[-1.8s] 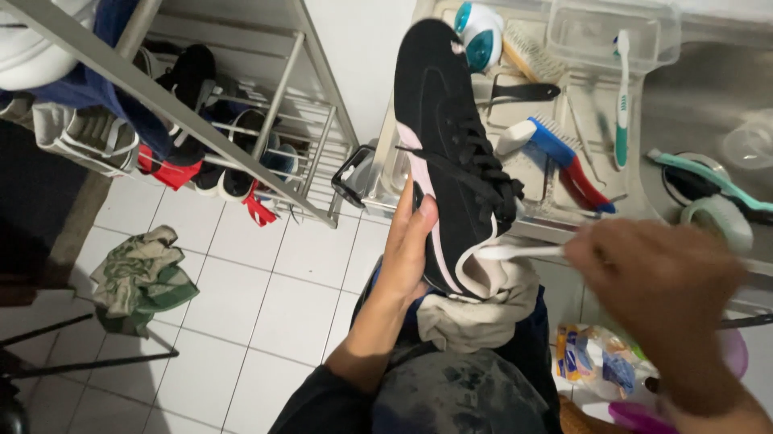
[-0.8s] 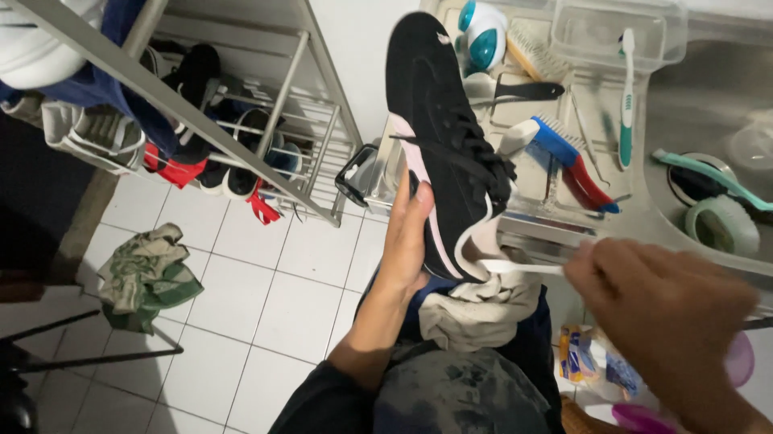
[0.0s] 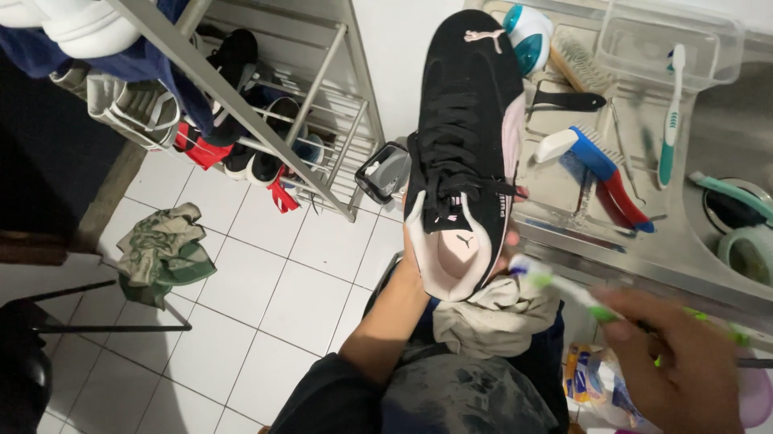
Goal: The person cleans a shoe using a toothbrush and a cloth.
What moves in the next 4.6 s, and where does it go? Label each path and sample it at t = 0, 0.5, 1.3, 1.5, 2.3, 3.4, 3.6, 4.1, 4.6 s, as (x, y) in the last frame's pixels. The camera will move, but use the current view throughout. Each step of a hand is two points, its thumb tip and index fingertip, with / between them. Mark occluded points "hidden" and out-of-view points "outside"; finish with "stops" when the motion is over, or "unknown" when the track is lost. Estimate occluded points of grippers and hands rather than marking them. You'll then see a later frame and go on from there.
black and pink sneaker: (465, 157) (477, 161) (494, 165) (508, 171) (448, 144) (451, 144) (456, 145) (458, 140) (446, 144)
green and white toothbrush: (594, 305) (634, 314) (576, 351) (559, 343) (540, 351) (592, 350) (592, 333) (596, 349) (578, 349)
left hand: (403, 188)/(490, 183) (406, 191)/(524, 212) (412, 192)/(503, 195) (423, 196)/(507, 201) (417, 193)/(434, 147) (425, 198)/(434, 146) (430, 199)/(442, 149) (429, 193)/(432, 148) (424, 177)/(423, 137)
right hand: (608, 325)/(606, 292) (636, 430)/(606, 367) (657, 417)/(616, 357) (600, 414)/(593, 351) (573, 421)/(554, 351) (607, 386)/(580, 341) (604, 348)/(581, 332) (618, 383)/(610, 356) (609, 403)/(592, 366)

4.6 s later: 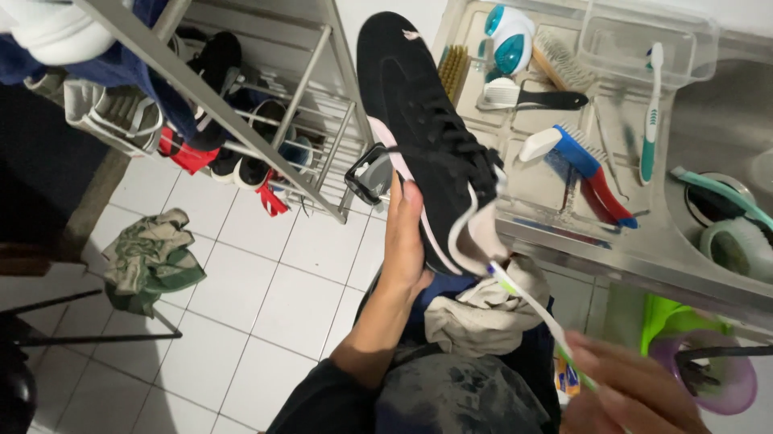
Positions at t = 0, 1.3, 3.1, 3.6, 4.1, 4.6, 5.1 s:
black and pink sneaker: (429, 147) (425, 134) (459, 154) (448, 160) (456, 156) (454, 150) (441, 154)
green and white toothbrush: (565, 347) (742, 107) (625, 335) (554, 364) (579, 366) (595, 384) (569, 367)
left hand: (407, 181)/(406, 140) (398, 163)/(439, 139) (424, 178)/(451, 148) (419, 185)/(431, 150) (431, 201)/(430, 147) (429, 219)/(435, 153) (429, 201)/(409, 157)
right hand: (597, 400)/(578, 363) (716, 102)/(729, 83) (677, 384)/(635, 321) outside/(575, 414) outside/(596, 389) outside/(622, 407) outside/(597, 412)

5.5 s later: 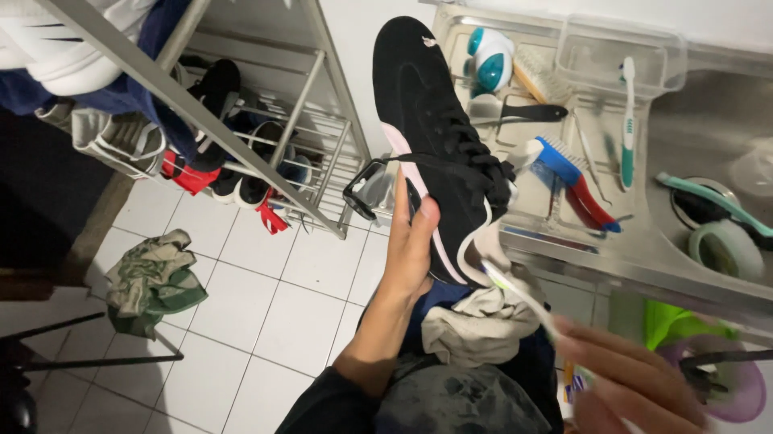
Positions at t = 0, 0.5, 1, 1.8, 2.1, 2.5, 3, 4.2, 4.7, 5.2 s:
black and pink sneaker: (440, 154) (428, 158) (438, 156) (442, 155) (437, 156) (459, 165) (448, 162) (454, 166) (460, 166) (441, 165)
green and white toothbrush: (565, 347) (667, 298) (588, 306) (586, 304) (584, 313) (576, 309) (582, 316) (572, 318) (564, 312) (572, 318)
left hand: (428, 200)/(410, 153) (399, 178)/(438, 157) (420, 190)/(407, 155) (435, 205)/(405, 166) (426, 202)/(401, 164) (446, 205)/(422, 166) (442, 207)/(418, 160) (440, 209)/(427, 158) (446, 209)/(431, 160) (431, 203)/(416, 162)
right hand: (577, 427)/(579, 375) (716, 349)/(686, 337) (595, 312)/(577, 304) (577, 308)/(572, 304) (579, 312)/(572, 311) (569, 309)/(559, 303) (574, 315)/(562, 305) (565, 319)/(552, 304) stops

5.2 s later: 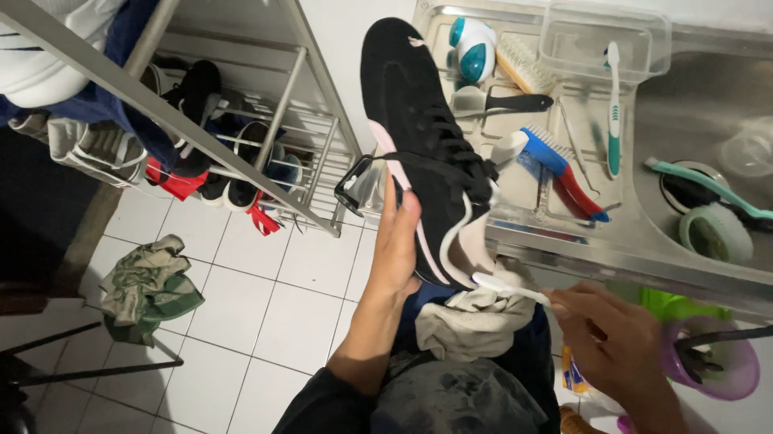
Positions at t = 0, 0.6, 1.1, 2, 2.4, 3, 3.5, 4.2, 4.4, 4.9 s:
black and pink sneaker: (426, 157) (402, 149) (429, 153) (397, 166) (407, 181) (445, 166) (458, 163) (457, 154) (457, 155) (380, 138)
green and white toothbrush: (563, 306) (567, 304) (554, 303) (607, 332) (600, 345) (550, 318) (554, 317) (576, 310) (560, 302) (681, 164)
left hand: (417, 196)/(402, 155) (400, 197)/(381, 151) (427, 230)/(405, 155) (425, 235)/(412, 156) (418, 213)/(409, 149) (404, 214)/(411, 155) (424, 219)/(416, 168) (423, 208)/(427, 154) (426, 216)/(420, 168) (352, 183)/(396, 156)
right hand: (557, 306)/(546, 292) (560, 307)/(552, 294) (556, 309)/(545, 299) (619, 337)/(591, 323) (606, 355)/(602, 321) (560, 325)/(526, 293) (568, 325)/(527, 293) (572, 336)/(545, 284) (561, 325)/(532, 280) (705, 201)/(695, 179)

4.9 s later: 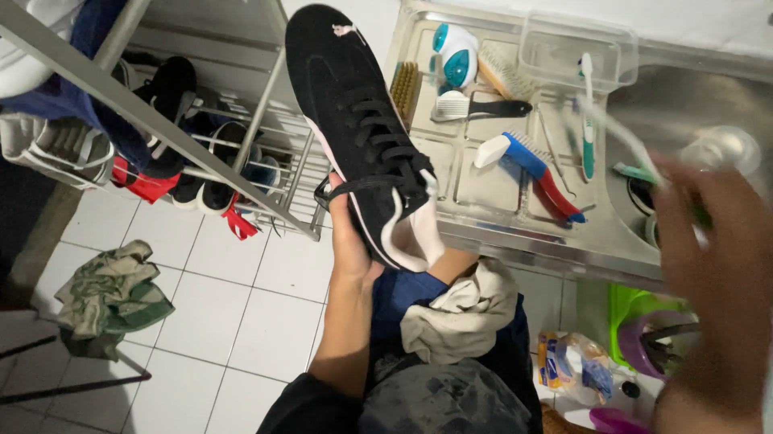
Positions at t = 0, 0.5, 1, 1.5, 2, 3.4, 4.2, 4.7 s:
black and pink sneaker: (362, 139) (388, 151) (406, 150) (392, 154) (403, 153) (433, 168) (431, 169) (388, 144)
green and white toothbrush: (640, 157) (622, 115) (599, 118) stops
off-white cloth: (460, 316) (460, 316) (460, 316) (460, 316) (450, 325) (395, 340) (404, 353) (533, 352)
left hand: (335, 182)/(378, 158) (354, 181)/(397, 164) (365, 179)/(407, 163) (357, 182)/(399, 171) (363, 183)/(394, 165) (400, 198)/(405, 158) (398, 202)/(400, 161) (359, 183)/(405, 170)
right hand: (660, 198)/(652, 178) (616, 137)/(622, 125) (623, 129)/(625, 138) (516, 251)/(524, 258) (525, 296)/(521, 295) (462, 306)/(464, 279) (466, 292)/(467, 276) (620, 246)/(630, 261)

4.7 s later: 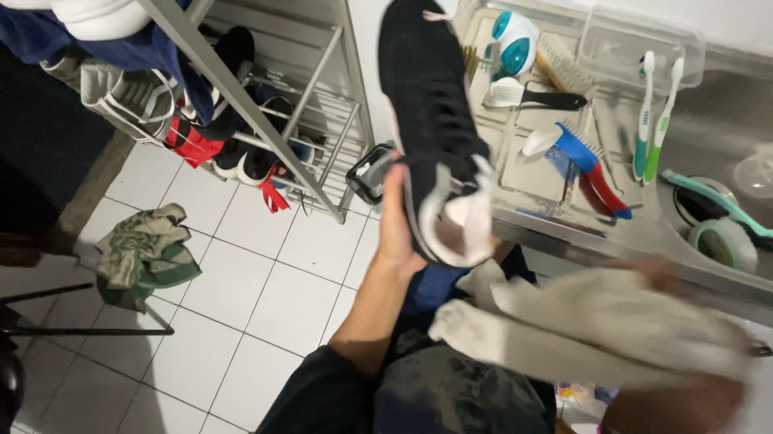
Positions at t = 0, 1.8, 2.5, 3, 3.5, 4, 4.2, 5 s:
black and pink sneaker: (436, 133) (477, 177) (451, 156) (481, 160) (485, 174) (477, 154) (480, 159) (457, 151)
off-white cloth: (592, 328) (457, 354) (528, 316) (496, 326) (487, 314) (520, 301) (495, 309) (499, 314)
left hand: (403, 168)/(449, 161) (423, 172)/(515, 203) (410, 177)/(461, 171) (440, 196)/(443, 148) (453, 194)/(445, 161) (447, 190)/(440, 147) (448, 191)/(441, 152) (424, 154)/(486, 164)
right hand: (663, 259)/(675, 273) (432, 355)/(437, 308) (520, 332)/(552, 293) (494, 292)/(502, 351) (510, 314)/(521, 323) (531, 288)/(533, 309) (519, 302)/(518, 308) (498, 303)/(501, 273)

